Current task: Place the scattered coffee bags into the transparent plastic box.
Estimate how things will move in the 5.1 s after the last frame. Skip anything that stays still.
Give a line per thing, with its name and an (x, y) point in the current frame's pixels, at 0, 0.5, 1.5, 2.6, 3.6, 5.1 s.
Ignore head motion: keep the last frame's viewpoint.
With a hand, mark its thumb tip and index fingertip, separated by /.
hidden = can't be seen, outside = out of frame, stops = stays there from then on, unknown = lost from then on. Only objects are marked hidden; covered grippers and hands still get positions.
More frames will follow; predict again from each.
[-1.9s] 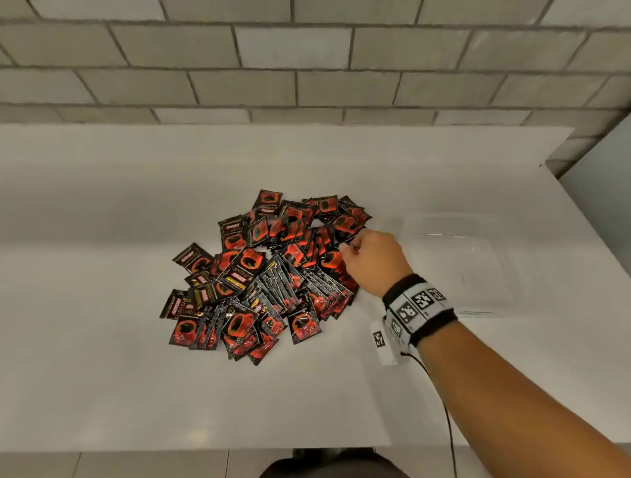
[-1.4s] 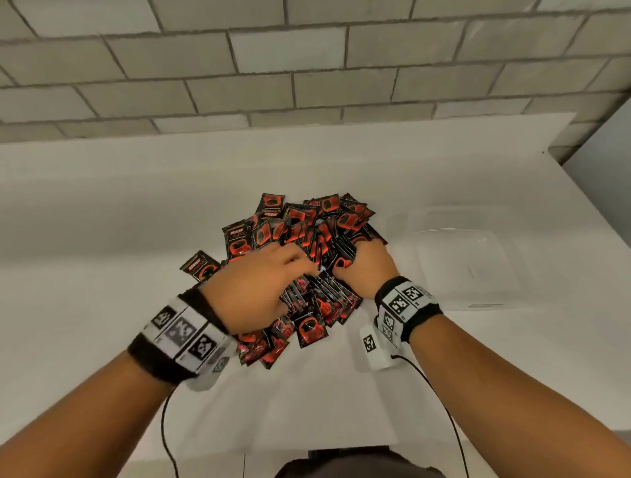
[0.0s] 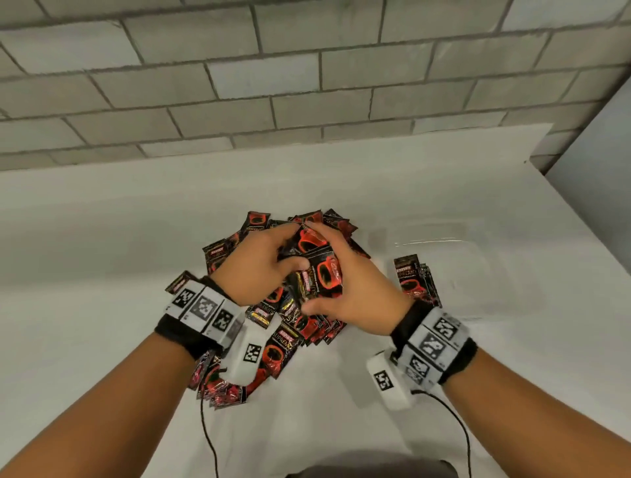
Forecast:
pile of red and black coffee bags: (286, 286) (281, 287) (279, 281) (304, 270) (307, 261) (316, 256)
handful of coffee bags: (315, 266) (445, 242) (446, 278) (446, 278) (446, 278) hidden
large handful of coffee bags: hidden hidden (301, 315) (329, 255) (453, 210) (441, 269)
left hand: (306, 260)/(312, 236) (239, 385)/(233, 304) (304, 356)/(302, 278) (278, 310)/(265, 257) (269, 309)/(261, 270) (311, 287)/(310, 250)
right hand: (301, 305)/(307, 226) (443, 247)/(463, 217) (304, 307)/(339, 286) (328, 287)/(334, 241) (435, 226)/(456, 199) (342, 345)/(326, 260)

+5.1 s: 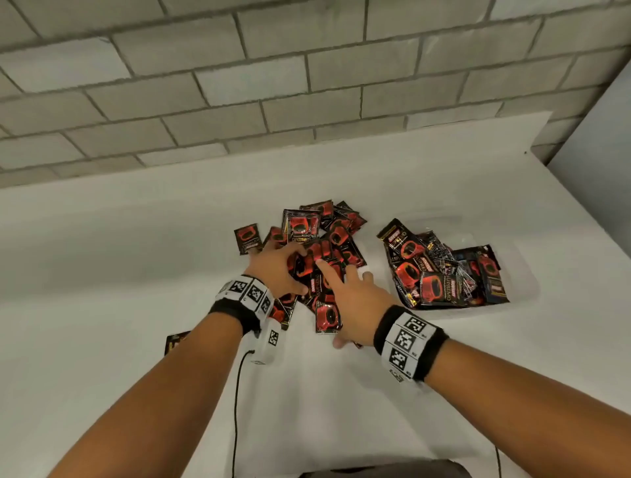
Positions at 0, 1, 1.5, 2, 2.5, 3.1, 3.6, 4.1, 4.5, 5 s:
pile of red and black coffee bags: (311, 258) (315, 246) (315, 241) stops
left hand: (306, 289)/(305, 252) (268, 242)/(259, 221) (294, 235)/(287, 213) (425, 241)/(427, 204) (452, 248)/(448, 182) (221, 366)/(203, 319) (217, 363)/(200, 332) (257, 322)/(251, 305) (239, 330)/(233, 294) (290, 369)/(288, 350)
right hand: (337, 346)/(320, 262) (344, 274)/(339, 272) (444, 231)/(439, 220) (431, 294)/(433, 249) (462, 272)/(455, 216) (330, 324)/(335, 282) (313, 302)/(324, 285) (324, 314)/(325, 269) (308, 291)/(325, 286) (321, 300)/(316, 257)

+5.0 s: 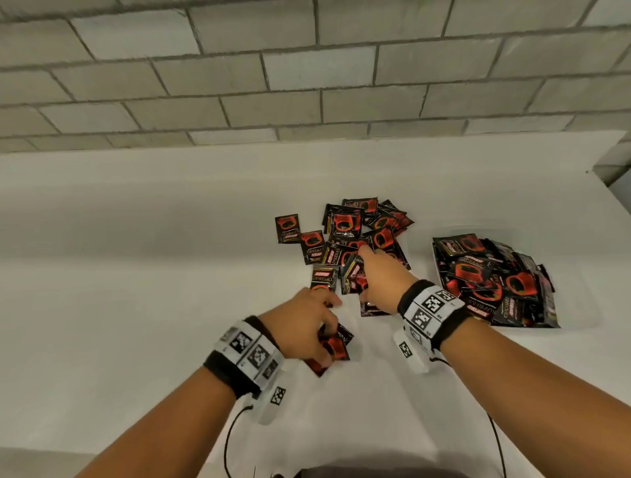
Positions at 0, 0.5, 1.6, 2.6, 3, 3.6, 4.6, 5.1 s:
pile of red and black coffee bags: (360, 235) (360, 235) (360, 244) (385, 250) (374, 230) (378, 243) (361, 253) (372, 225)
left hand: (328, 364)/(326, 345) (285, 364)/(299, 339) (310, 271)/(319, 247) (414, 258)/(417, 241) (503, 280)/(506, 211) (370, 260)/(357, 225) (338, 291)/(337, 234) (341, 271)/(339, 256)
right hand: (362, 299)/(359, 254) (333, 308)/(318, 284) (348, 288)/(354, 266) (483, 295)/(509, 250) (529, 283)/(541, 250) (496, 259)/(493, 251) (376, 274)/(401, 239) (385, 283)/(392, 260)

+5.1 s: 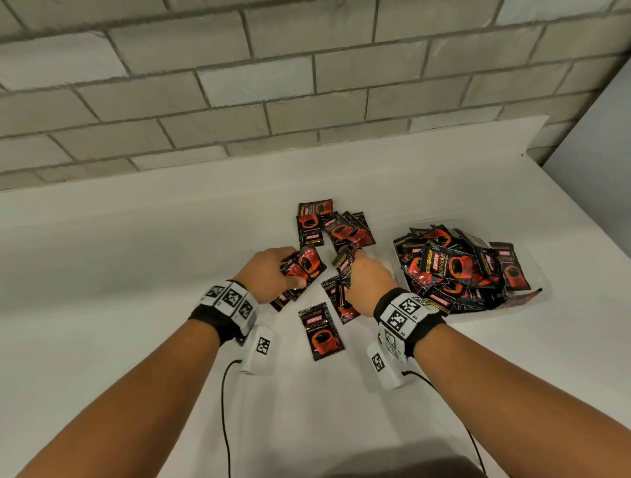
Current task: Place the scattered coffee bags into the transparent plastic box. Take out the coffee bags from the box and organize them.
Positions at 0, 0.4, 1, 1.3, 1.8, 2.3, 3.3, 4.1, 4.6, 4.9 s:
pile of red and black coffee bags: (330, 237) (330, 237) (330, 237) (340, 229) (358, 245) (424, 218) (468, 265) (468, 265) (472, 271) (462, 268)
left hand: (308, 282)/(304, 267) (305, 349)/(313, 334) (296, 243)/(290, 238) (312, 229)/(307, 217) (330, 262)/(325, 250) (432, 237)/(423, 217) (364, 276)/(383, 237) (402, 207)/(407, 201) (453, 277)/(481, 238) (417, 260)/(391, 218)
right hand: (354, 287)/(358, 263) (330, 302)/(348, 268) (389, 272)/(401, 249) (463, 290)/(475, 248) (461, 289)/(464, 240) (456, 295)/(454, 255) (469, 253)/(468, 235) (542, 261)/(532, 251) (528, 271)/(501, 260) (522, 271)/(524, 251)

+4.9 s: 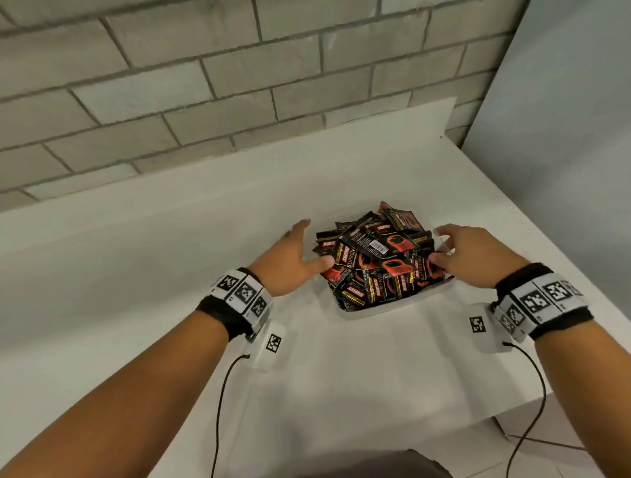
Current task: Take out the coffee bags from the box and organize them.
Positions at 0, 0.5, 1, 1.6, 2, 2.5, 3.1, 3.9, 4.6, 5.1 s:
transparent plastic box: (382, 264) (314, 322) (303, 319) (295, 331) stops
pile of red and black coffee bags: (380, 259) (313, 317) (310, 313) (304, 324) stops
left hand: (334, 259)/(309, 219) (271, 347)/(243, 280) (335, 363)/(291, 297) (277, 345)/(253, 296) (253, 341)/(266, 328) (231, 269)/(243, 265) (267, 264)/(262, 253) (247, 295)/(252, 293) (278, 329)/(258, 288) (271, 334)/(261, 311)
right hand: (434, 254)/(437, 233) (373, 305)/(372, 284) (373, 309)/(363, 295) (304, 299)/(294, 272) (272, 294)/(256, 275) (278, 289)/(268, 286) (339, 276)/(327, 255) (278, 305)/(260, 306) (292, 323)/(274, 308) (313, 353)/(289, 319)

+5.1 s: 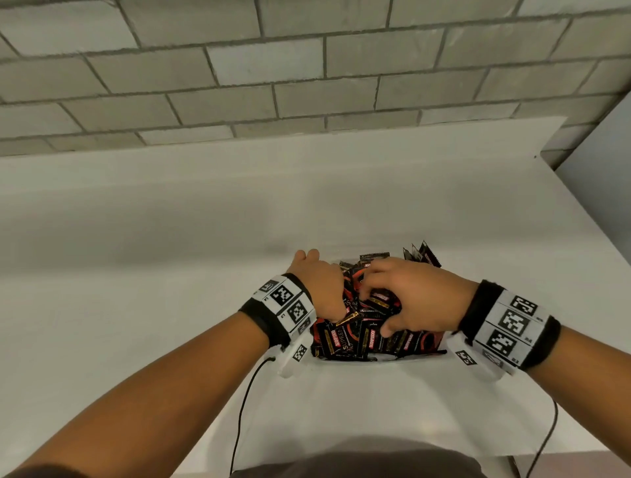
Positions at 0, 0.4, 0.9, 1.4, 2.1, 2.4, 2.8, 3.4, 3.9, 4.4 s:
pile of red and black coffee bags: (373, 311) (374, 311) (376, 312) (375, 313) (389, 326) stops
bunch of coffee bags: hidden hidden (353, 279) (339, 264) (342, 237) (355, 244) (364, 244) (393, 275) (395, 273) (399, 270)
left hand: (334, 310)/(326, 287) (333, 315)/(328, 289) (349, 305)/(346, 276) (336, 273)/(335, 240) (341, 241)/(330, 205) (361, 256)/(340, 221) (350, 278)/(348, 215) (342, 352)/(327, 298) (352, 355)/(331, 307) (350, 333)/(343, 280)
right hand: (380, 338)/(359, 300) (380, 333)/(352, 281) (384, 330)/(369, 291) (384, 328)/(359, 270) (362, 277)/(362, 231) (365, 284)/(355, 238) (360, 258)/(355, 231) (387, 284)/(389, 266) (390, 284)/(391, 265) (393, 282)/(398, 267)

